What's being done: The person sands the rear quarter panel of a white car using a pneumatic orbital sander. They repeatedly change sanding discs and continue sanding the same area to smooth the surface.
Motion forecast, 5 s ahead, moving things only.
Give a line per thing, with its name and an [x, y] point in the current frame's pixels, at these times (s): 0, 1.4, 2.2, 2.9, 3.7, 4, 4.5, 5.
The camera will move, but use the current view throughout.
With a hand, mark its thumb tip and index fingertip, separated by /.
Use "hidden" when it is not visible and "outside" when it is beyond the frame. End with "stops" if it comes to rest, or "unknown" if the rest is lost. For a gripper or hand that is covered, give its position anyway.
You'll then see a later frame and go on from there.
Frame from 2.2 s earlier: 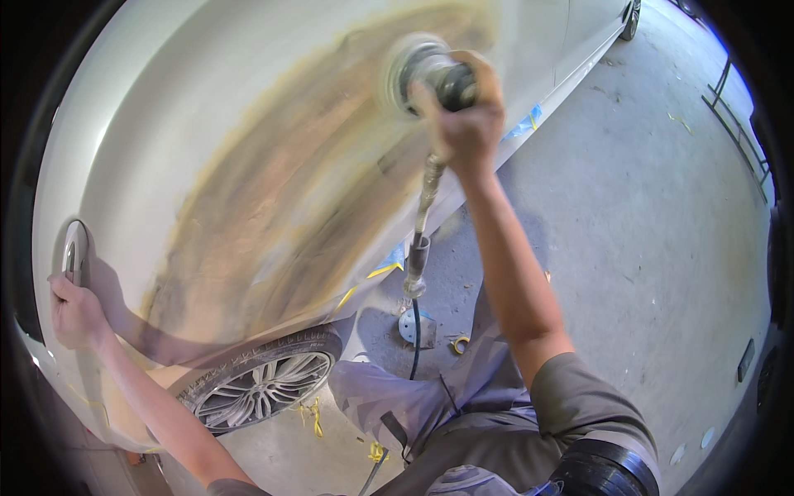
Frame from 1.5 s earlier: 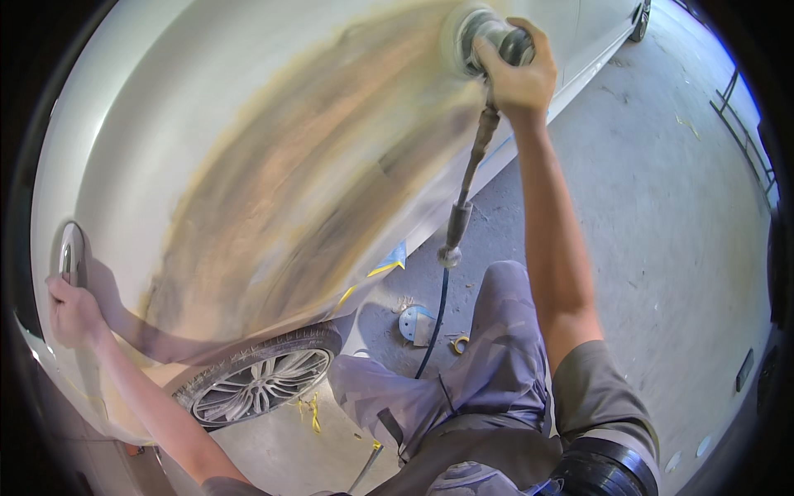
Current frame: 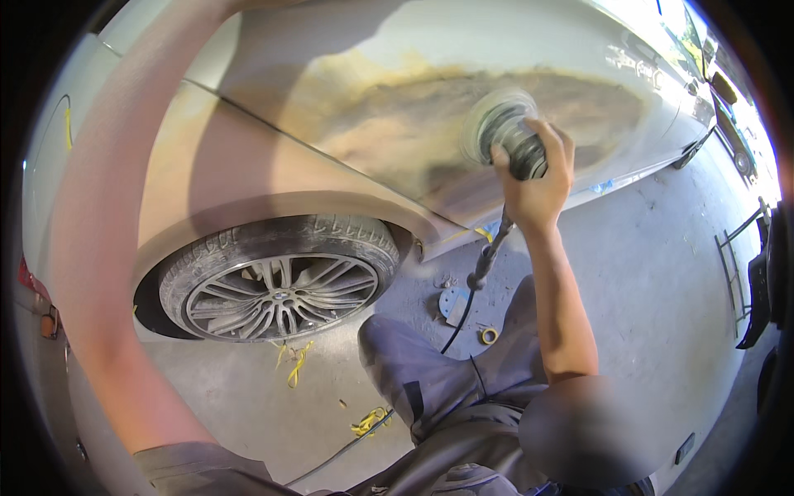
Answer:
pneumatic orbital sander with air hose: [509, 136] [335, 142] [510, 97] [556, 124] [580, 166] [506, 186] [589, 168] [459, 208]
right hand: [495, 149]/[519, 118] [344, 180]/[317, 133] [492, 115]/[517, 79] [538, 128]/[566, 105] [574, 165]/[593, 166] [492, 205]/[509, 189] [582, 166]/[597, 168] [451, 232]/[453, 219]

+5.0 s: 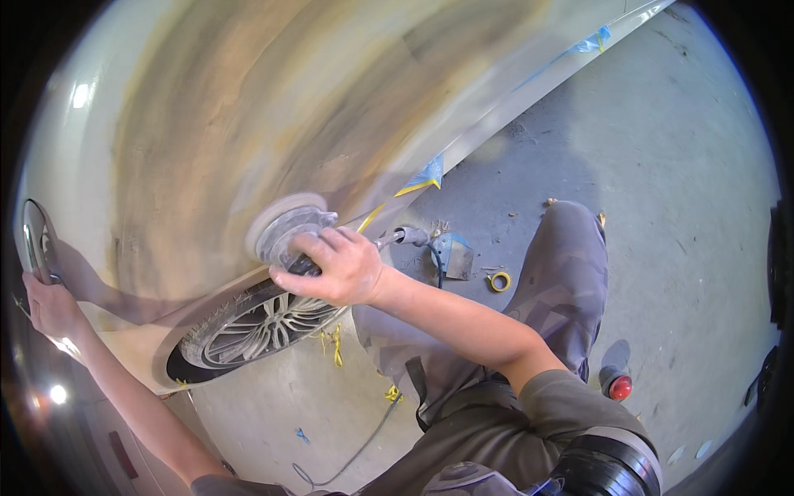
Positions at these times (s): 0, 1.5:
pneumatic orbital sander with air hose: [298, 241] [469, 45]
left hand: [35, 276]/[37, 273] [36, 301]/[41, 300]
right hand: [305, 269]/[278, 275] [446, 64]/[480, 29]

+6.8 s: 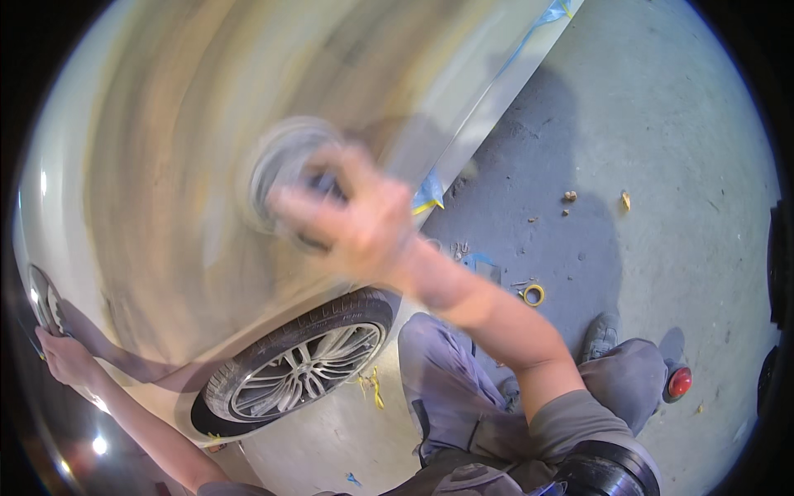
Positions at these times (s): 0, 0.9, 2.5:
pneumatic orbital sander with air hose: [301, 180] [361, 135] outside
right hand: [300, 220]/[280, 198] [350, 160]/[350, 119] outside

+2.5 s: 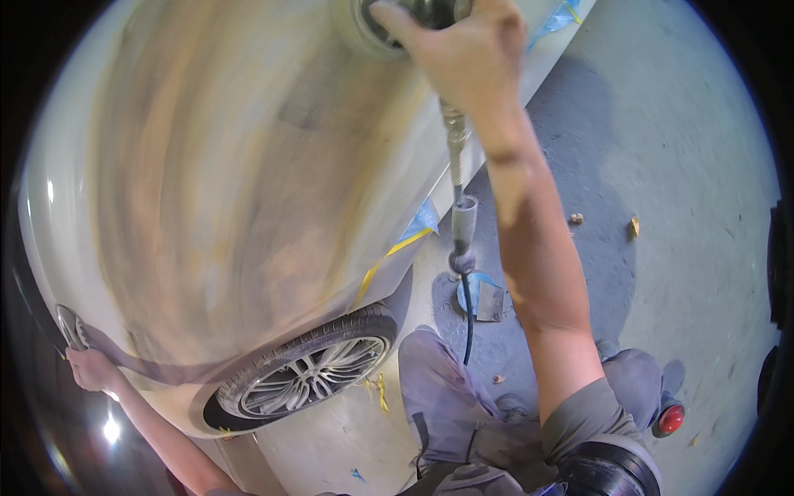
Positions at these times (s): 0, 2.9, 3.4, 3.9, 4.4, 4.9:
pneumatic orbital sander with air hose: [407, 17] [277, 325] [226, 350] [200, 351] [176, 237] [187, 80]
right hand: [386, 25]/outside [284, 327]/[264, 325] [247, 355]/[214, 359] [226, 361]/[193, 363] [201, 259]/[156, 239] [208, 113]/[162, 60]

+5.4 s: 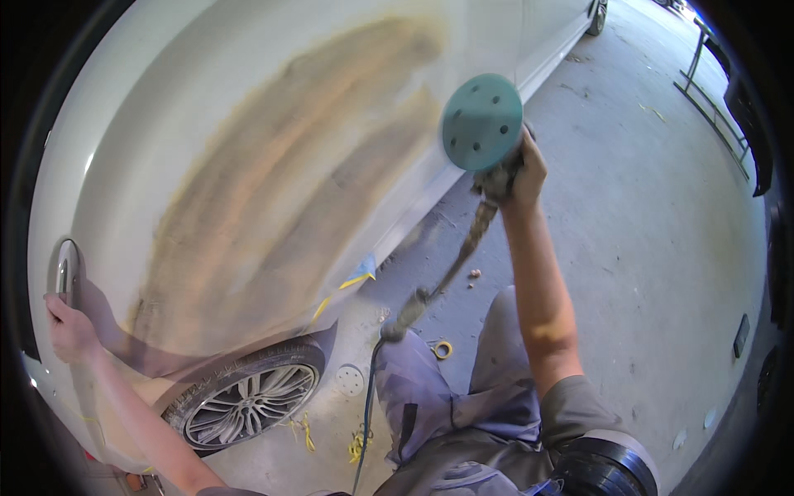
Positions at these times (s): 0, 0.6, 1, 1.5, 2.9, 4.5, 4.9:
pneumatic orbital sander with air hose: [489, 131] [450, 253] [444, 276] [431, 264] [435, 250] [456, 244] [483, 213]
left hand: [50, 294]/[58, 296] [464, 270]/[416, 190] [459, 294]/[409, 242] [495, 330]/[462, 275] [151, 335]/[109, 346] [376, 223]/[386, 184] [366, 327]/[362, 309]
right hand: [519, 132]/[501, 108] [462, 235]/[431, 226] [450, 257]/[413, 250] [448, 242]/[425, 248] [456, 230]/[442, 235] [468, 228]/[446, 229] [495, 204]/[495, 203]

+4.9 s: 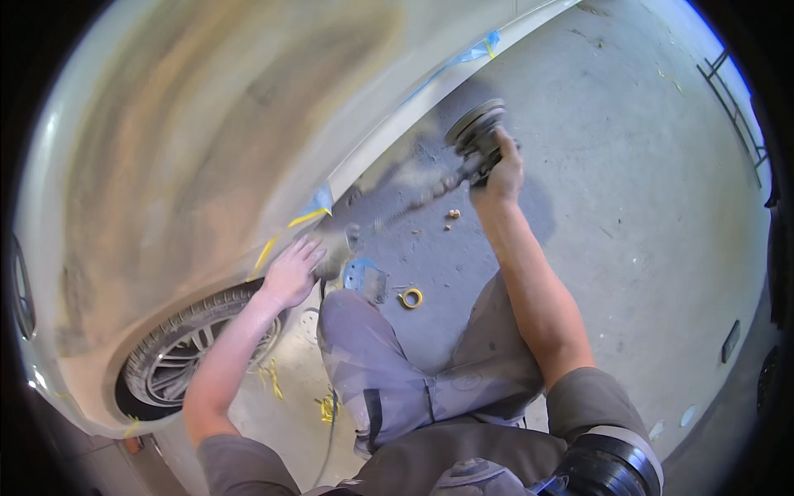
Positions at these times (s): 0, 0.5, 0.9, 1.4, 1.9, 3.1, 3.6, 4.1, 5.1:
pneumatic orbital sander with air hose: [481, 136] [554, 158] [567, 244] [531, 250] hidden hidden hidden hidden hidden
left hand: [323, 272]/[321, 250] [336, 302]/[334, 297] [320, 372]/[320, 367] [301, 388]/[288, 367] [185, 479]/[193, 465] outside [158, 444]/[161, 445] [117, 381]/[119, 380] [92, 286]/[94, 287]
right hand: [497, 130]/[496, 131] [550, 153]/[580, 148] [569, 231]/[582, 240] [474, 265]/[494, 276] [355, 419]/[352, 396] [181, 437]/[189, 438] [130, 373]/[135, 370] [126, 348]/[129, 347] [107, 268]/[108, 270]

